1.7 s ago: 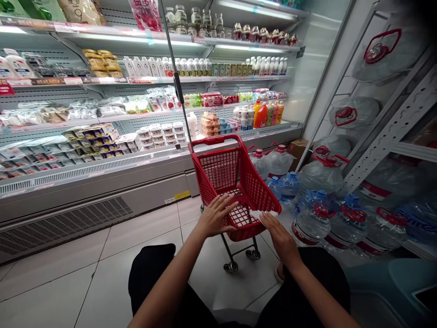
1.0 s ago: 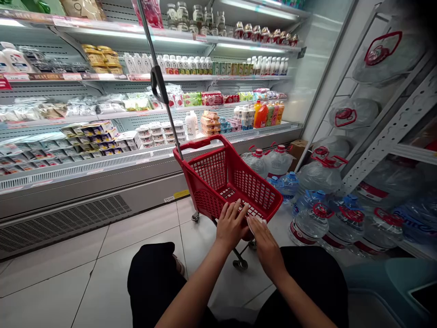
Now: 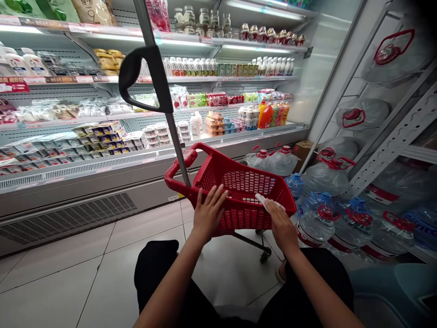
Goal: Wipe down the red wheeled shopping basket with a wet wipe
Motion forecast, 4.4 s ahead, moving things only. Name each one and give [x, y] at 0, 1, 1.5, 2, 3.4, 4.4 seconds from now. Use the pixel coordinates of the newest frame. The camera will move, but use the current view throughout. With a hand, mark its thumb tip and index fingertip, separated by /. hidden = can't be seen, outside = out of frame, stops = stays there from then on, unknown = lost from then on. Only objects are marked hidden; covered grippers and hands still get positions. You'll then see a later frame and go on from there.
white wet wipe: [267, 201] [209, 192] [234, 200] [269, 204] [241, 197] [260, 204]
left hand: [223, 207]/[230, 191] [231, 209]/[229, 187] [237, 212]/[228, 188] [238, 217]/[230, 197] [226, 211]/[232, 192] [237, 214]/[244, 196]
right hand: [275, 218]/[267, 201] [213, 216]/[206, 201] [242, 216]/[234, 199] [276, 217]/[265, 202] [252, 214]/[242, 198] [259, 215]/[252, 198]

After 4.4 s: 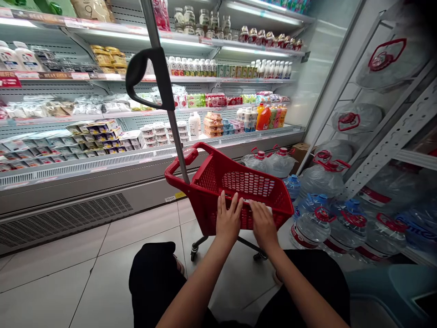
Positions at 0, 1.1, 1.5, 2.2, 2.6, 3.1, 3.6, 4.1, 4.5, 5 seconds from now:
red wheeled shopping basket: [231, 190] [218, 191] [221, 187] [224, 188] [226, 187] [225, 188] [220, 191] stops
white wet wipe: [258, 206] [233, 213] [242, 215] [265, 212] [238, 228] [248, 229] [229, 228] [235, 198] [221, 206] [256, 174]
left hand: [235, 216]/[242, 198] [223, 213]/[226, 197] [229, 203]/[222, 192] [218, 205]/[219, 194] [230, 212]/[224, 197] [238, 213]/[229, 194] [221, 211]/[213, 193] [220, 222]/[216, 202] [224, 226]/[214, 208] [214, 229]/[210, 210]
right hand: [257, 217]/[250, 200] [249, 232]/[235, 214] [249, 236]/[236, 220] [275, 232]/[260, 217] [247, 244]/[231, 232] [249, 244]/[233, 233] [238, 245]/[222, 236] [250, 212]/[234, 204] [232, 223]/[218, 215] [267, 186]/[262, 169]

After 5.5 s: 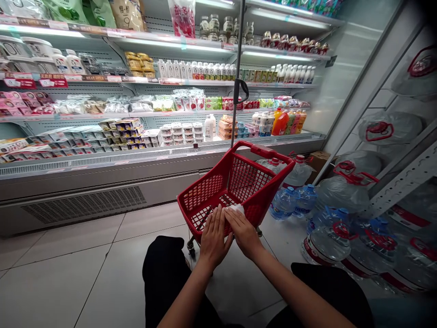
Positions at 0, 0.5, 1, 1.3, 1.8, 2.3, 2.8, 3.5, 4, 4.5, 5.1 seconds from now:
red wheeled shopping basket: [234, 191] [234, 190] [241, 196] [247, 196] [254, 197] [255, 188] [255, 185] [261, 187] [258, 188] [258, 188] [268, 201]
white wet wipe: [236, 210] [248, 196] [257, 200] [292, 195] [266, 204] [275, 192] [253, 209] [251, 215] [239, 224] [237, 224] [238, 246]
left hand: [230, 230]/[226, 210] [219, 223]/[216, 204] [227, 217]/[229, 200] [233, 216]/[234, 200] [229, 215]/[233, 199] [228, 221]/[230, 204] [238, 230]/[235, 207] [237, 226]/[233, 203] [229, 227]/[229, 203] [221, 231]/[230, 217] [215, 229]/[208, 201]
right hand: [236, 225]/[224, 211] [252, 205]/[241, 198] [260, 213]/[246, 201] [300, 209]/[283, 193] [274, 216]/[260, 202] [279, 202]/[268, 188] [260, 208]/[251, 197] [242, 233]/[235, 216] [245, 222]/[235, 214] [251, 221]/[242, 211] [259, 224]/[275, 196]

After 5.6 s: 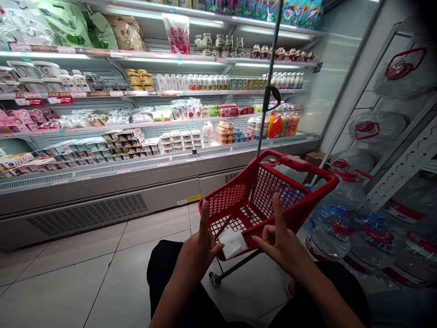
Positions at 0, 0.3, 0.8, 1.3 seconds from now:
red wheeled shopping basket: [261, 202] [261, 202] [268, 210] [255, 196]
white wet wipe: [232, 242] [232, 242] [241, 257] [240, 233]
left hand: [217, 247]/[201, 206] [218, 246]/[209, 208] [235, 261]/[240, 251] [236, 236]/[237, 235]
right hand: [257, 235]/[271, 202] [262, 234]/[274, 204] [262, 230]/[260, 210] [255, 210]/[251, 197]

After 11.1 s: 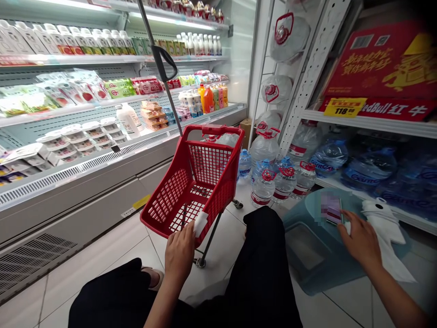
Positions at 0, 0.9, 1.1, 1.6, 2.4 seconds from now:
right hand: [340, 224]/[340, 211] [334, 205]/[334, 199] [334, 205]/[333, 197] [338, 208]/[338, 198] [347, 222]/[347, 212]

